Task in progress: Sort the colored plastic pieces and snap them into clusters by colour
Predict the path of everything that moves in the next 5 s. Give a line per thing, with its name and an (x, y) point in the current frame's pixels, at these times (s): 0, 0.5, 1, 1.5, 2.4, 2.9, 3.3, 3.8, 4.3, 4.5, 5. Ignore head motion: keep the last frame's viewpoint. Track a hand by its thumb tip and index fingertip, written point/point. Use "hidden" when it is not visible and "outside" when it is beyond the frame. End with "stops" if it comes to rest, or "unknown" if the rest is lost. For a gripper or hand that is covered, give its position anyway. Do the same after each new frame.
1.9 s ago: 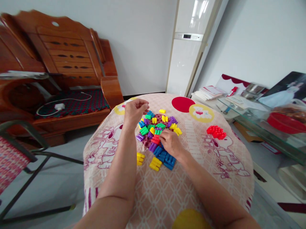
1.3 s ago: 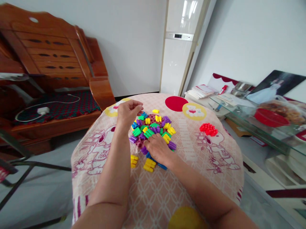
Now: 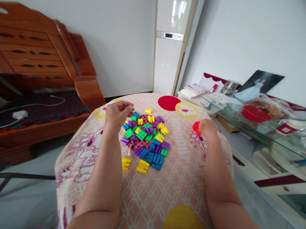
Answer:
yellow plastic piece: hidden hidden hidden hidden hidden hidden hidden (141, 122) (145, 127) (148, 126) (168, 131)
left hand: (133, 107)/(133, 107) (132, 107)/(131, 107) (131, 107)/(131, 107) (130, 107)/(130, 107) (170, 133)/(172, 130) (146, 131)/(150, 129) (129, 125)/(136, 123) (140, 122)/(144, 120) (144, 130)/(146, 127) (147, 130)/(148, 126) (163, 131)/(166, 126)
right hand: (202, 126)/(200, 126) (207, 124)/(210, 121) (200, 133)/(204, 120) (201, 132)/(205, 120) (175, 130)/(173, 129) (175, 131)/(172, 130) (174, 131)/(172, 131) (175, 132)/(172, 131) (174, 132)/(172, 131) (174, 131)/(171, 129) (169, 128)/(169, 128)

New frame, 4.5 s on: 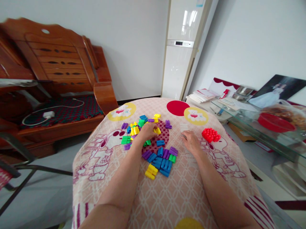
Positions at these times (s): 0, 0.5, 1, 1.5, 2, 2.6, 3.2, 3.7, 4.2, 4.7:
yellow plastic piece: (157, 130) (177, 136) (188, 130) stops
yellow plastic piece: (135, 130) (135, 130) (136, 131) (151, 122) (175, 133) (186, 131) stops
yellow plastic piece: hidden (151, 127) (151, 127) (151, 127) (151, 127) (151, 127) (151, 127) (154, 127) (165, 132) (173, 138)
left hand: (156, 134)/(157, 130) (172, 136)/(175, 131) (135, 130)/(136, 127) (151, 123)/(152, 120) (173, 133)/(176, 130) (162, 125)/(164, 123) (143, 119)/(145, 117) (151, 131)/(156, 126) (162, 132)/(167, 129) (171, 136)/(176, 134)
right hand: (183, 137)/(180, 134) (178, 134)/(177, 134) (189, 132)/(188, 130) (189, 128)/(191, 127) (172, 135)/(173, 133) (186, 135)/(187, 136) (188, 133)/(189, 134) (189, 133)/(189, 135) (178, 135)/(178, 136) (177, 140)/(176, 139)

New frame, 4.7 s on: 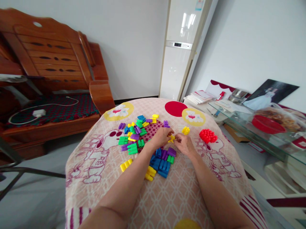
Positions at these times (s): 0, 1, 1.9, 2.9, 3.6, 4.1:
yellow plastic piece: (171, 139) (183, 132) stops
yellow plastic piece: (150, 174) (150, 174) (152, 167) (191, 141) (192, 137) (191, 135)
left hand: (169, 137)/(174, 134) (134, 132)/(136, 128) (131, 118)/(132, 116) (137, 120)/(138, 118) (139, 120)/(140, 119) (140, 121)/(141, 119)
right hand: (175, 141)/(174, 140) (184, 134)/(186, 136) (153, 167)/(151, 168) (195, 136)/(192, 136) (194, 140)/(191, 132) (194, 132)/(193, 132)

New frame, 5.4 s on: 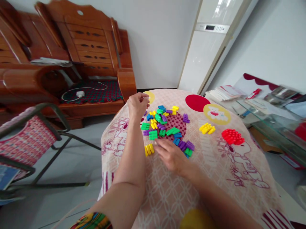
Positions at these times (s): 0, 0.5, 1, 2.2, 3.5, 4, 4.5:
yellow plastic piece: (149, 149) (177, 139) (204, 129) (208, 132) hidden hidden hidden
yellow plastic piece: hidden hidden hidden (154, 113) (176, 110) (193, 128) (203, 126)
left hand: (147, 99)/(149, 98) (148, 99)/(149, 98) (153, 100)/(154, 99) (151, 106)/(153, 105) (177, 112)/(174, 108) (192, 134)/(194, 130) (189, 131)/(193, 123)
right hand: (160, 153)/(151, 146) (151, 159)/(150, 159) (205, 129)/(203, 128) (219, 134)/(219, 133) (204, 128)/(202, 127) (195, 128)/(193, 130) (206, 124)/(203, 125)

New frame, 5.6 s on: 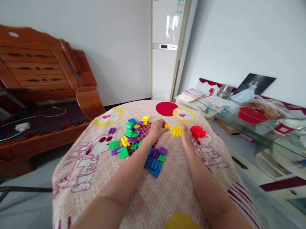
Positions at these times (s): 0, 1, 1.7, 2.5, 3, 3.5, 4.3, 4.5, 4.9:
yellow plastic piece: (167, 126) (172, 129) hidden hidden hidden hidden hidden hidden hidden
yellow plastic piece: (145, 122) hidden (165, 131) (169, 131) hidden hidden hidden hidden hidden
yellow plastic piece: (146, 118) (146, 118) (146, 118) (146, 118) (150, 118) (160, 126) (169, 131) (169, 131) (168, 133)
left hand: (168, 129)/(166, 127) (152, 120)/(151, 115) (164, 128)/(164, 127) (164, 124)/(164, 125) (149, 122)/(151, 119) (163, 129)/(160, 129) (169, 136)/(166, 124) (167, 135)/(165, 124) (136, 126)/(136, 125)

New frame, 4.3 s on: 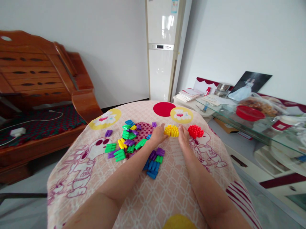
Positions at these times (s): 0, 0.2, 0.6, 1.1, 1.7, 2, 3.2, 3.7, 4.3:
yellow plastic piece: (133, 127) (133, 127) (136, 126) (140, 124) (173, 130) (166, 134) hidden hidden hidden
yellow plastic piece: (122, 143) (122, 143) (122, 143) (122, 143) (122, 143) (122, 143) (157, 136) (171, 132) (173, 136)
left hand: (166, 136)/(164, 125) (164, 135)/(162, 125) (134, 128)/(134, 127) (139, 126)/(140, 124) (172, 136)/(173, 134) (164, 132)/(164, 130) (156, 139)/(155, 133) (143, 137)/(143, 135) (124, 151)/(125, 149)
right hand: (180, 127)/(177, 125) (180, 127)/(178, 125) (180, 127)/(177, 127) (181, 127)/(178, 126) (181, 126)/(178, 125) (181, 127)/(178, 126) (160, 134)/(158, 133) (174, 133)/(173, 132) (180, 137)/(176, 136)

